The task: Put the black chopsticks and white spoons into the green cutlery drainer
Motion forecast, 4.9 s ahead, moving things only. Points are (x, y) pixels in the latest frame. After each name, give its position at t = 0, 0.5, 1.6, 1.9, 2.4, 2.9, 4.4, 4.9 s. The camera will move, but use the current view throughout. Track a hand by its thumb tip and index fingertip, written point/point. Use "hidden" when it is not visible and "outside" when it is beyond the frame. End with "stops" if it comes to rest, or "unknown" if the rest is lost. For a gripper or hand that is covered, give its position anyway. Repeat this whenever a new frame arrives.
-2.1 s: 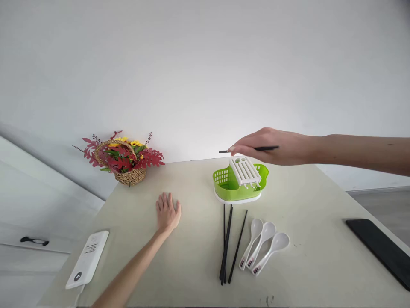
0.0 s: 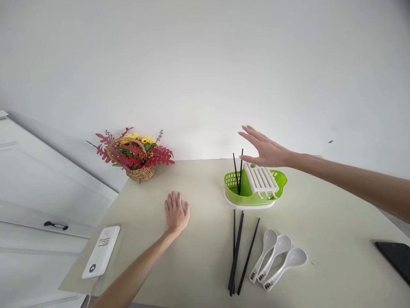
pair of black chopsticks: (237, 251) (237, 251) (237, 251) (237, 251) (245, 249) (245, 249) (215, 239) (214, 237)
left hand: (186, 204)/(179, 194) (187, 203)/(180, 193) (203, 216)/(196, 204) (232, 248)/(231, 239) (241, 263)/(239, 264) (241, 260)/(240, 264) (218, 254)/(214, 260) (216, 251)/(216, 255)
right hand: (241, 157)/(238, 132) (258, 236)/(228, 237) (327, 266)/(320, 254) (319, 266)/(316, 261) stops

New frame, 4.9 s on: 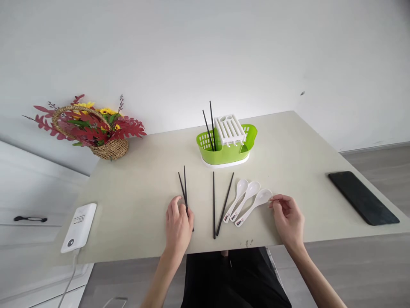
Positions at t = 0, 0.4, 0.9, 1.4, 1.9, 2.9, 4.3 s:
pair of black chopsticks: (186, 198) (187, 199) (191, 218) (191, 227) (201, 215) (191, 232) (206, 230)
left hand: (189, 210)/(189, 214) (189, 211)/(193, 213) (190, 227)/(198, 233) (192, 236)/(194, 248) (195, 232)/(206, 244) (182, 222)/(199, 223) (189, 221)/(201, 226)
right hand: (275, 203)/(272, 200) (277, 203)/(274, 201) (211, 221)/(208, 221) (193, 219)/(185, 222) (197, 215)/(193, 218) (195, 243)/(190, 250) (232, 241)/(231, 249)

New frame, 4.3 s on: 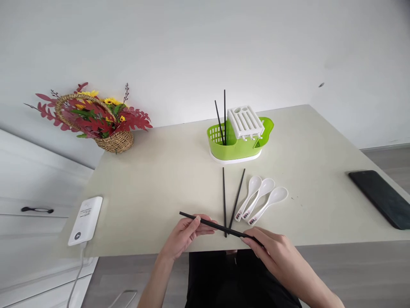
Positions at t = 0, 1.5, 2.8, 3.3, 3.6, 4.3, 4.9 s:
pair of black chopsticks: (218, 227) (180, 121) (218, 120) (222, 119) stops
left hand: (200, 217)/(212, 222) (169, 106)/(179, 112) (221, 109)/(215, 119) (212, 113)/(212, 118) (195, 152)/(197, 158) (218, 194)/(220, 190) (221, 195)/(221, 190)
right hand: (248, 239)/(245, 248) (287, 201)/(282, 204) (287, 199)/(279, 204) (285, 197)/(280, 203) (286, 197)/(280, 203) (287, 199)/(284, 206) (286, 198)/(283, 205)

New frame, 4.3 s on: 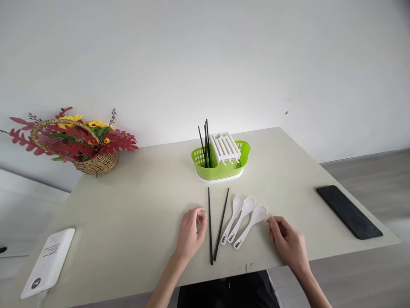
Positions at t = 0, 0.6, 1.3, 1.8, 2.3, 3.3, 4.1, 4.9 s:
pair of black chopsticks: (216, 225) (216, 225) (214, 224) (182, 229) (177, 226) (205, 227) (222, 244) (168, 197)
left hand: (206, 219)/(207, 214) (208, 220)/(209, 215) (214, 225)/(214, 215) (183, 229)/(181, 221) (175, 228)/(177, 228) (209, 226)/(208, 220) (225, 242)/(222, 240) (165, 194)/(166, 196)
right hand: (270, 220)/(269, 227) (270, 220)/(268, 226) (270, 220)/(268, 225) (269, 220)/(267, 226) (269, 220)/(267, 227) (266, 236)/(261, 246) (237, 257)/(223, 267) (258, 241)/(247, 238)

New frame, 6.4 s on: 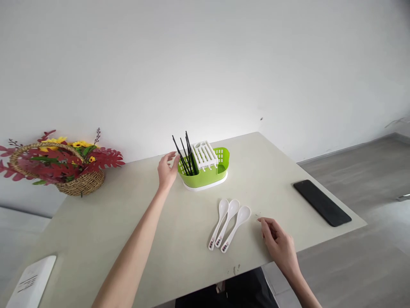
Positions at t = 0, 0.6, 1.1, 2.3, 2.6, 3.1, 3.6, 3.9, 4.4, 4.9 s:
white soup spoon: (236, 226) (236, 226) (233, 229) (240, 238) (241, 237) (240, 239) (243, 235) (229, 211) (199, 183) (189, 171)
left hand: (179, 155)/(176, 154) (174, 192)/(172, 192) (183, 216)/(185, 214) (188, 243)/(191, 242) (188, 242)/(190, 239) (189, 241)/(190, 238) (190, 243)/(193, 241) (189, 230)/(192, 229) (173, 202)/(173, 200) (173, 205)/(175, 203)
right hand: (262, 222)/(259, 224) (256, 217)/(255, 217) (243, 213)/(244, 215) (249, 218)/(247, 218) (249, 218)/(247, 218) (249, 218)/(246, 220) (249, 214)/(247, 214) (241, 191)/(242, 189) (221, 168)/(221, 163) (206, 163)/(207, 160)

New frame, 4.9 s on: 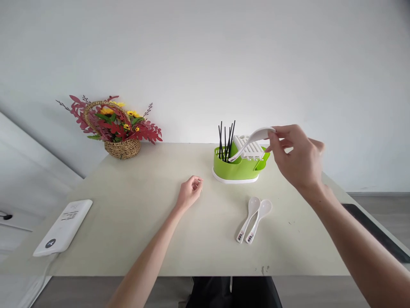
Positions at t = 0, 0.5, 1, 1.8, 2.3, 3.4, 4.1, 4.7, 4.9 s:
white soup spoon: (250, 140) (242, 145) (238, 152) (235, 162) stops
white soup spoon: (259, 218) (259, 218) (259, 218) (259, 218) (259, 218) (260, 218) (259, 222) (270, 218) (267, 201)
left hand: (203, 183)/(203, 183) (203, 185)/(205, 185) (204, 186)/(205, 186) (204, 186)/(206, 187) (204, 186)/(206, 187) (206, 194)/(210, 192) stops
right hand: (272, 136)/(269, 136) (262, 141)/(261, 140) (249, 150)/(248, 150) (244, 164)/(239, 163) (243, 165)/(239, 164) (270, 207)/(269, 204) (269, 207)/(267, 205) (282, 204)/(283, 202) (283, 187)/(282, 185)

